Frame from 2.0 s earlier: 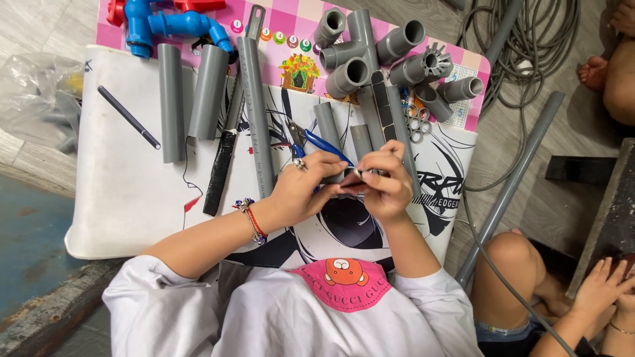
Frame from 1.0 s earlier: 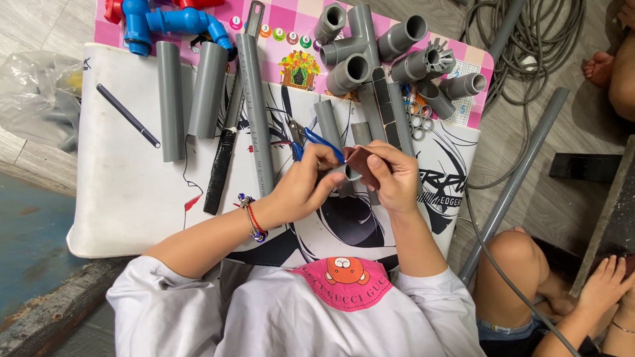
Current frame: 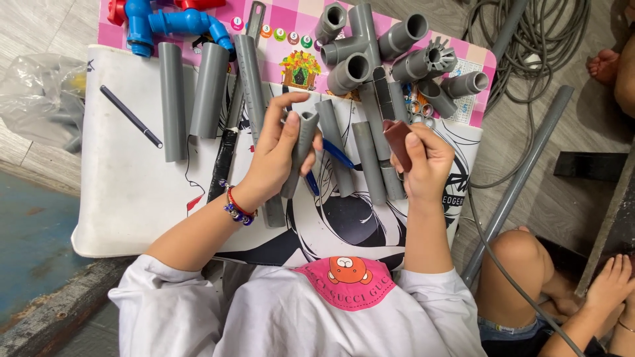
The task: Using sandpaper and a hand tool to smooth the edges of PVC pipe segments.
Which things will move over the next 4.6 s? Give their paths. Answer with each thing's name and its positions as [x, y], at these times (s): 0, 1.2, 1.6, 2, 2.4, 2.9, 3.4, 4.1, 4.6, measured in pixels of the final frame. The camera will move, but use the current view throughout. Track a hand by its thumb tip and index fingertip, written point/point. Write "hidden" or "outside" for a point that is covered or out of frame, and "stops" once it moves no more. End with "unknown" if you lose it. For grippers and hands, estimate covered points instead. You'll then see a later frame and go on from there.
folded reddish-brown sandpaper: [399, 144] [387, 137] [386, 137] [390, 134] [391, 134] [391, 133] [388, 134] [382, 133] [370, 144]
short gray PVC pipe with pointed end: [300, 154] [312, 169] [306, 169] [307, 171] [308, 170] [307, 172] [302, 177] [309, 184] [326, 170]
left hand: [289, 113]/[304, 102] [321, 138]/[333, 148] [319, 135]/[321, 156] [321, 139]/[318, 157] [316, 138]/[318, 156] [316, 145]/[321, 156] [320, 135]/[324, 144] [318, 144]/[326, 154] [336, 174]/[326, 132]
right hand: [414, 133]/[398, 131] [405, 124]/[384, 135] [407, 124]/[385, 134] [412, 121]/[390, 131] [412, 120]/[391, 132] [413, 119]/[391, 132] [409, 120]/[388, 132] [380, 142]/[380, 107] [375, 152]/[374, 135]

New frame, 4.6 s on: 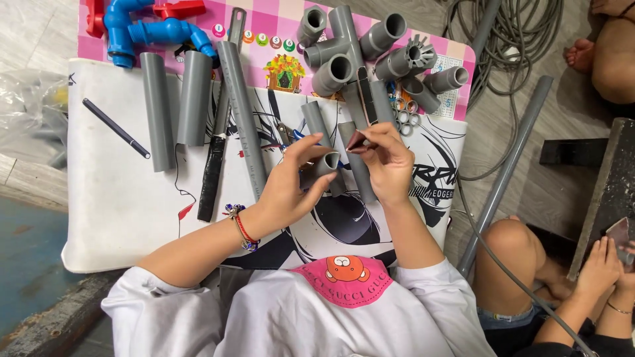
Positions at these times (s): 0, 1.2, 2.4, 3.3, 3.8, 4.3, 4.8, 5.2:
folded reddish-brown sandpaper: [358, 143] [348, 168] [365, 140] [377, 132] [429, 120] [414, 120] stops
short gray PVC pipe with pointed end: [317, 171] [319, 169] [327, 181] stops
left hand: [327, 174]/[314, 135] [331, 172]/[322, 156] [338, 178]/[349, 164] stops
right hand: [363, 151]/[361, 134] [348, 173]/[352, 157] [358, 145]/[364, 120] [375, 140]/[378, 116] [452, 118]/[448, 89] [438, 118]/[429, 93] [432, 117]/[417, 111] [433, 116]/[418, 115]

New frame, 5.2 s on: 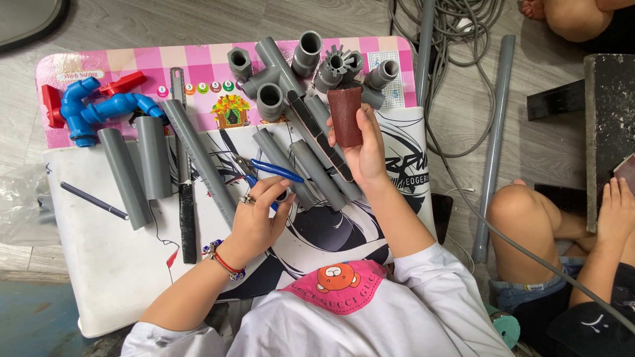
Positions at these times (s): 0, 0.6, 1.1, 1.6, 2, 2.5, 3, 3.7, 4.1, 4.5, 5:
folded reddish-brown sandpaper: [346, 116] [345, 114] [342, 117] [368, 110] [385, 110] [371, 113] [364, 116] stops
left hand: [291, 193]/[287, 178] [291, 193]/[284, 182] [292, 194]/[288, 184] [293, 193]/[292, 179] [292, 193]/[297, 176] stops
right hand: [363, 109]/[351, 111] [363, 106]/[347, 102] [352, 114]/[341, 108] [383, 100]/[359, 104] [403, 98]/[382, 105] [384, 100]/[366, 110] [378, 103]/[361, 114] stops

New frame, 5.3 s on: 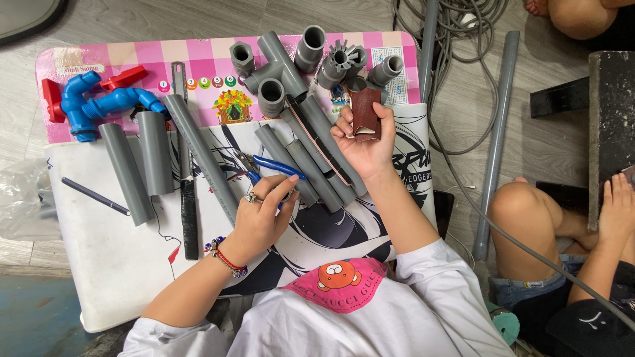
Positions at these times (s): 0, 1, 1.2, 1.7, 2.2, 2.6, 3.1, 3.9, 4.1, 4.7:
folded reddish-brown sandpaper: [366, 115] [363, 116] [363, 118] [359, 121] [360, 121] [362, 121] [361, 124] [330, 156] [318, 161] [305, 166]
short gray PVC pipe with pointed end: [281, 193] [277, 197] [273, 197] [272, 196] [278, 197] [255, 132] [202, 64] [244, 164] [251, 173] [253, 174]
left hand: [294, 192]/[299, 175] [290, 192]/[288, 177] [289, 192]/[279, 179] [285, 192]/[275, 181] [291, 192]/[287, 174] [269, 147]/[212, 92] [214, 52]/[209, 43] [245, 162]/[255, 146] [260, 172]/[269, 154] [264, 172]/[256, 155]
right hand: [380, 101]/[361, 112] [376, 101]/[357, 111] [375, 105]/[357, 113] [373, 108]/[354, 117] [372, 108]/[355, 117] [372, 113]/[353, 110] [373, 111]/[356, 118] [332, 156]/[317, 143] [319, 164]/[309, 144] [309, 161]/[298, 159]

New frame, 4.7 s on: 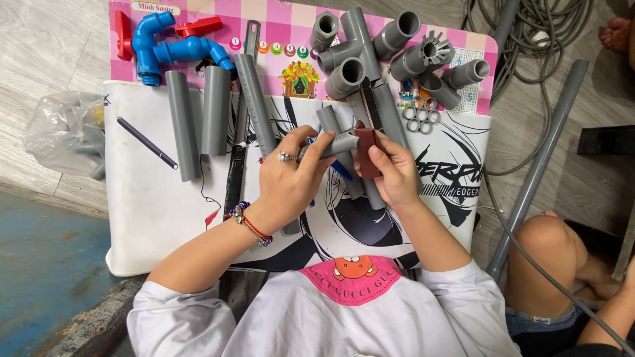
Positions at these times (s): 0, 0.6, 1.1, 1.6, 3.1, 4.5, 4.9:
folded reddish-brown sandpaper: [367, 153] [363, 149] [364, 151] [362, 152] [355, 171] [352, 192] [353, 190]
left hand: [332, 149]/[332, 130] [335, 147]/[332, 134] [331, 148]/[336, 140] [330, 139]/[336, 130] [311, 138]/[308, 104] [331, 162]/[331, 122] [342, 162]/[333, 122]
right hand: [374, 148]/[361, 144] [366, 157]/[358, 134] [371, 150]/[358, 140] [370, 147]/[352, 161] [356, 190]/[363, 133] [341, 185]/[340, 184] [354, 188]/[347, 190]

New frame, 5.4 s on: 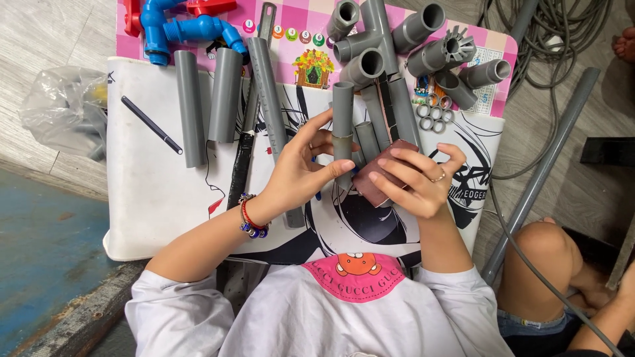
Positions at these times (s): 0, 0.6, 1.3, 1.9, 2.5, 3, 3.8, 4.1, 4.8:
left hand: [350, 162]/[337, 109] [350, 159]/[338, 109] [351, 161]/[350, 112] [343, 157]/[343, 109] [348, 166]/[340, 107] [347, 161]/[340, 110] [351, 165]/[342, 114] [349, 164]/[339, 115] [348, 162]/[336, 115]
right hand: [376, 174]/[372, 179] [367, 175]/[370, 183] [359, 173]/[373, 170] [359, 163]/[371, 169] [367, 188]/[374, 173] [359, 180]/[369, 173] [377, 181]/[379, 172] [379, 181]/[382, 171] [373, 184]/[382, 171]

